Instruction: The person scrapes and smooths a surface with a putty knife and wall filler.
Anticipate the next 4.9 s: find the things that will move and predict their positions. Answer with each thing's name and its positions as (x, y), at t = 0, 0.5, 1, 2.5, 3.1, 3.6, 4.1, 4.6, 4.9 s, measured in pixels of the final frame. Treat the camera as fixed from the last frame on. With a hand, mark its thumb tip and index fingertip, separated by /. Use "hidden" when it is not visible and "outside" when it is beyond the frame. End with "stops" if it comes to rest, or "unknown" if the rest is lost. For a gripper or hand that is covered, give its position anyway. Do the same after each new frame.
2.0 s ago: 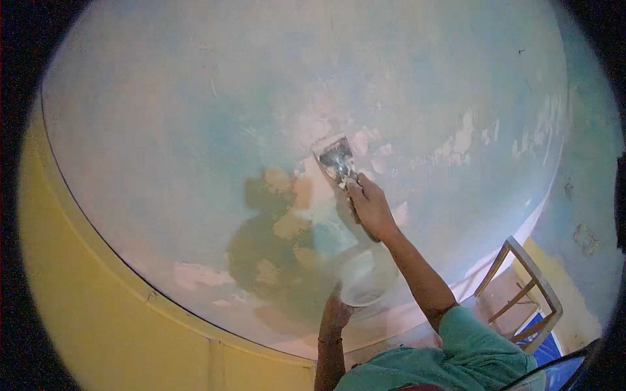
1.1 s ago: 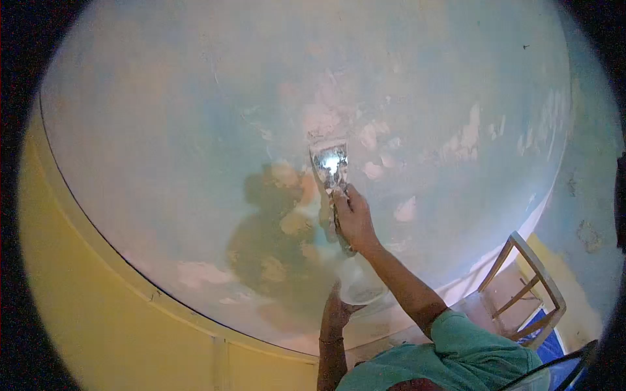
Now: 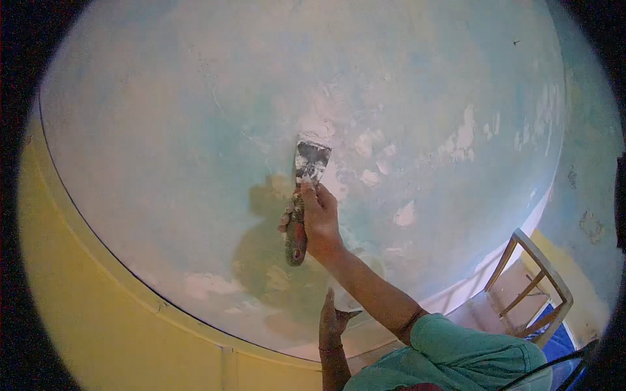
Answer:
metal putty knife: (307, 182) (352, 149) (360, 144) (334, 133) (314, 137) (316, 131) (312, 166) (337, 81) (294, 97)
translucent plastic filler tub: (354, 291) (365, 276) (370, 276) (353, 281) (351, 280) (354, 278) (352, 277) (353, 279) (359, 278)
left hand: (328, 289)/(342, 285) (339, 283)/(348, 277) (341, 280)/(357, 276) (322, 285)/(339, 279) (318, 283)/(339, 277) (320, 282)/(340, 276) (320, 282)/(338, 276) (321, 281)/(340, 276) (327, 282)/(346, 276)
right hand: (306, 181)/(298, 192) (360, 157)/(359, 167) (380, 168)/(370, 147) (362, 145)/(349, 134) (342, 147)/(322, 135) (342, 149)/(324, 131) (335, 199)/(323, 172) (350, 81)/(353, 73) (305, 96)/(307, 85)

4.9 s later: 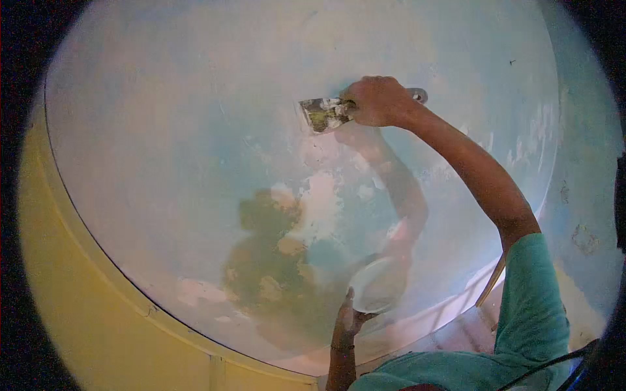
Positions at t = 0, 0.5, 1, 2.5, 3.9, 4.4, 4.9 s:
metal putty knife: (342, 110) (341, 109) (334, 111) (305, 104) (359, 160) (350, 159) (348, 162)
translucent plastic filler tub: (379, 285) (381, 285) (383, 286) (384, 285) (376, 294) (369, 297) (379, 290)
left hand: (349, 289)/(364, 284) (354, 286)/(369, 282) (355, 287)/(371, 283) (355, 287)/(368, 282) (351, 298)/(364, 292) (339, 301)/(354, 295) (352, 297)/(362, 289)
right hand: (355, 112)/(354, 101) (357, 106)/(352, 97) (350, 104)/(348, 98) (313, 90)/(310, 81) (384, 172)/(356, 154) (366, 180)/(349, 163) (364, 187)/(349, 164)

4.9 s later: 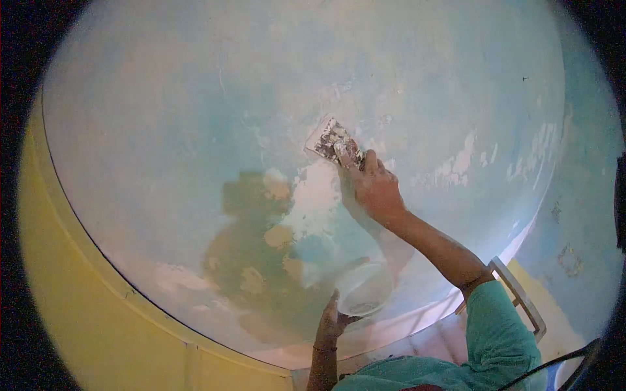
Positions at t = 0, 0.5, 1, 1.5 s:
metal putty knife: (345, 152) (350, 158) (317, 124) (332, 112)
translucent plastic filler tub: (365, 288) (375, 273) (369, 276) (369, 278)
left hand: (336, 294)/(347, 286) (347, 273)/(359, 271) (344, 271)/(351, 272) (350, 272)/(351, 274)
right hand: (359, 180)/(346, 154) (363, 184)/(346, 154) (320, 150)/(322, 116) (338, 143)/(334, 99)

